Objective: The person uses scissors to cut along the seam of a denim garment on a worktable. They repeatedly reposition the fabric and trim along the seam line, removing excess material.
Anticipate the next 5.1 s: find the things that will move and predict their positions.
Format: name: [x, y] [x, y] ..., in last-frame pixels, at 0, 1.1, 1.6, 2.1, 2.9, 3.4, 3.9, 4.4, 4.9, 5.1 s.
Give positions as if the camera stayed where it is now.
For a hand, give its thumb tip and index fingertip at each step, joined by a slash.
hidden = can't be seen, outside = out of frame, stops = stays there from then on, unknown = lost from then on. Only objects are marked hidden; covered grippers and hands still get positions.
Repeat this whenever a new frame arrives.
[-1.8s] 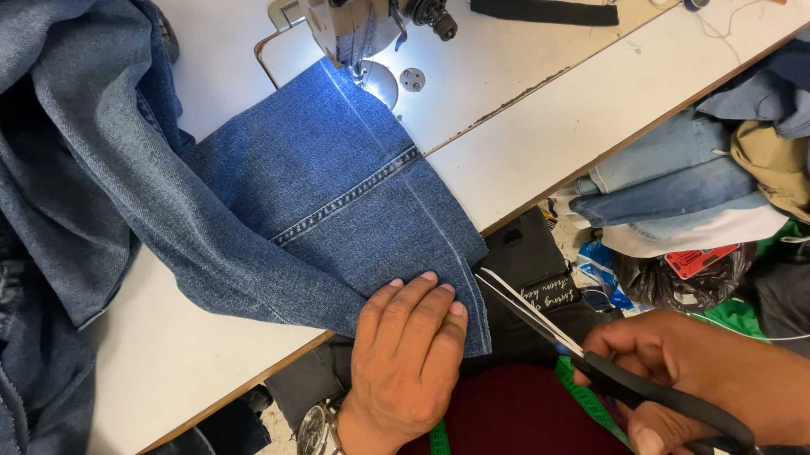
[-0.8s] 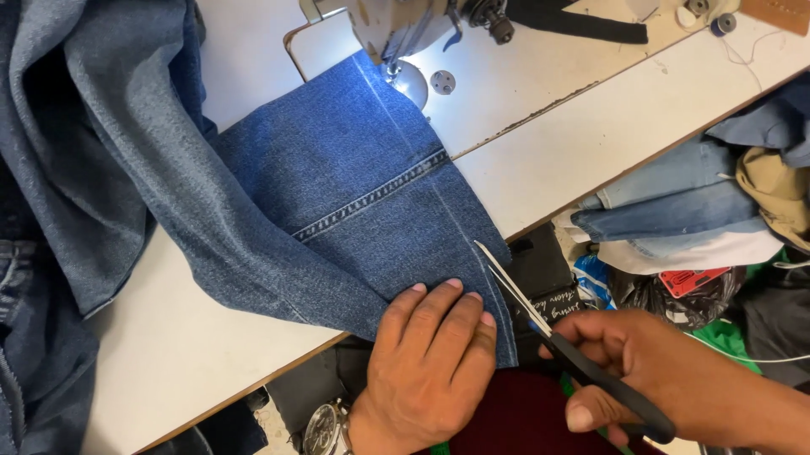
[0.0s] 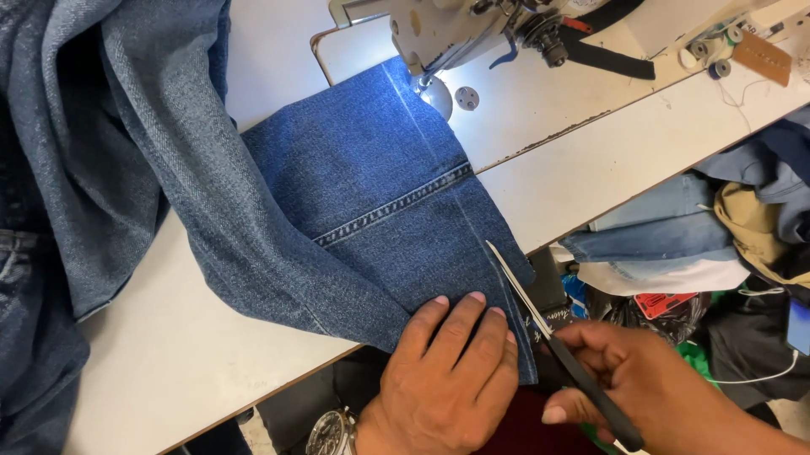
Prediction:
black-handled scissors: [557, 345] [555, 322] [552, 309] [539, 295] [530, 286] [526, 277] [521, 266] [513, 270] [512, 281] [507, 288]
blue denim jeans: [247, 221] [237, 227] [238, 227] [232, 227] [228, 233] [230, 231] [234, 231] [220, 215] [253, 233] [249, 235]
left hand: [519, 348]/[514, 342] [507, 364]/[508, 351] [515, 369]/[510, 357] [507, 376]/[509, 358] [506, 386]/[507, 372] [506, 395]/[503, 378] [501, 398]/[499, 385] [444, 290]/[454, 274] [387, 118]/[358, 126] [390, 122]/[366, 118]
right hand: [539, 402]/[537, 366] [538, 376]/[543, 347] [534, 366]/[538, 339] [518, 347]/[523, 328] [514, 339]/[528, 318] [509, 334]/[530, 314] [499, 318]/[509, 298] [499, 322]/[507, 306] [496, 347]/[501, 308] [492, 364]/[494, 309]

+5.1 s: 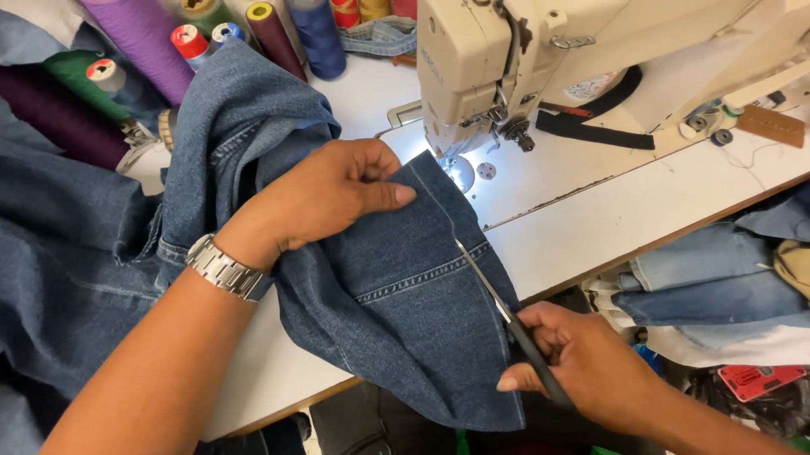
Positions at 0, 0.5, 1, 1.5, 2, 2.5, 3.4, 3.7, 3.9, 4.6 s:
black-handled scissors: [513, 324] [522, 317] [541, 316] [540, 301] [546, 316] [545, 316] [554, 369] [541, 379] [542, 380] [549, 375]
blue denim jeans: [316, 268] [290, 273] [280, 289] [287, 292] [291, 295] [290, 299] [330, 246] [352, 249] [348, 251] [343, 250]
left hand: [410, 195]/[394, 193] [402, 169]/[354, 185] [401, 159]/[351, 175] [411, 165]/[370, 181] [409, 162]/[362, 180] [405, 162]/[358, 178] [477, 271]/[466, 222] [503, 309]/[505, 294] [501, 302]/[505, 286] [513, 304]/[510, 309]
right hand: [497, 387]/[504, 343] [496, 370]/[509, 311] [510, 355]/[518, 316] [510, 356]/[522, 293] [514, 356]/[523, 313] [514, 343]/[523, 296] [532, 415]/[536, 381] [517, 424]/[522, 388] [517, 426]/[523, 389] [520, 423]/[528, 374]

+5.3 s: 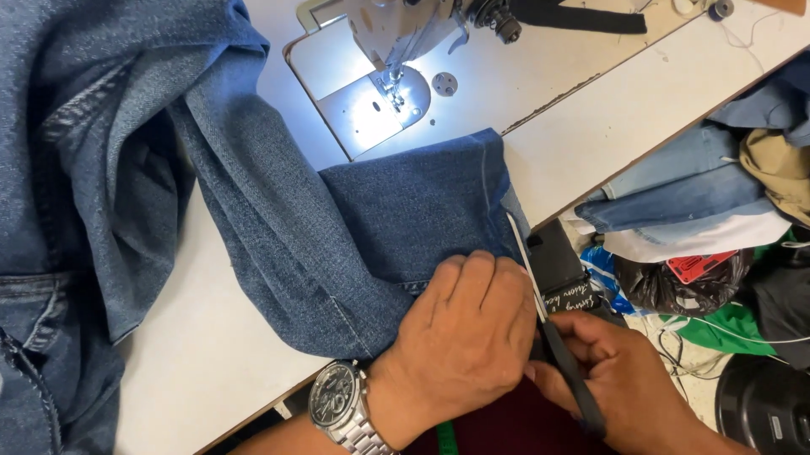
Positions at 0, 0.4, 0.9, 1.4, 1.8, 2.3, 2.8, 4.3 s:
blue denim jeans: [278, 234] [288, 226] [286, 226] [292, 222] [297, 217] [300, 210] [281, 204] hidden
left hand: [519, 287]/[519, 276] [508, 279]/[511, 264] [510, 287]/[514, 266] [520, 304]/[523, 280] [523, 311]/[528, 285] [529, 311]/[530, 288] [470, 235]/[472, 198] unknown
right hand: [525, 375]/[528, 335] [525, 396]/[531, 357] [523, 389]/[536, 356] [524, 385]/[535, 354] [529, 382]/[537, 354] [533, 380]/[541, 353] [538, 375]/[547, 347] unknown

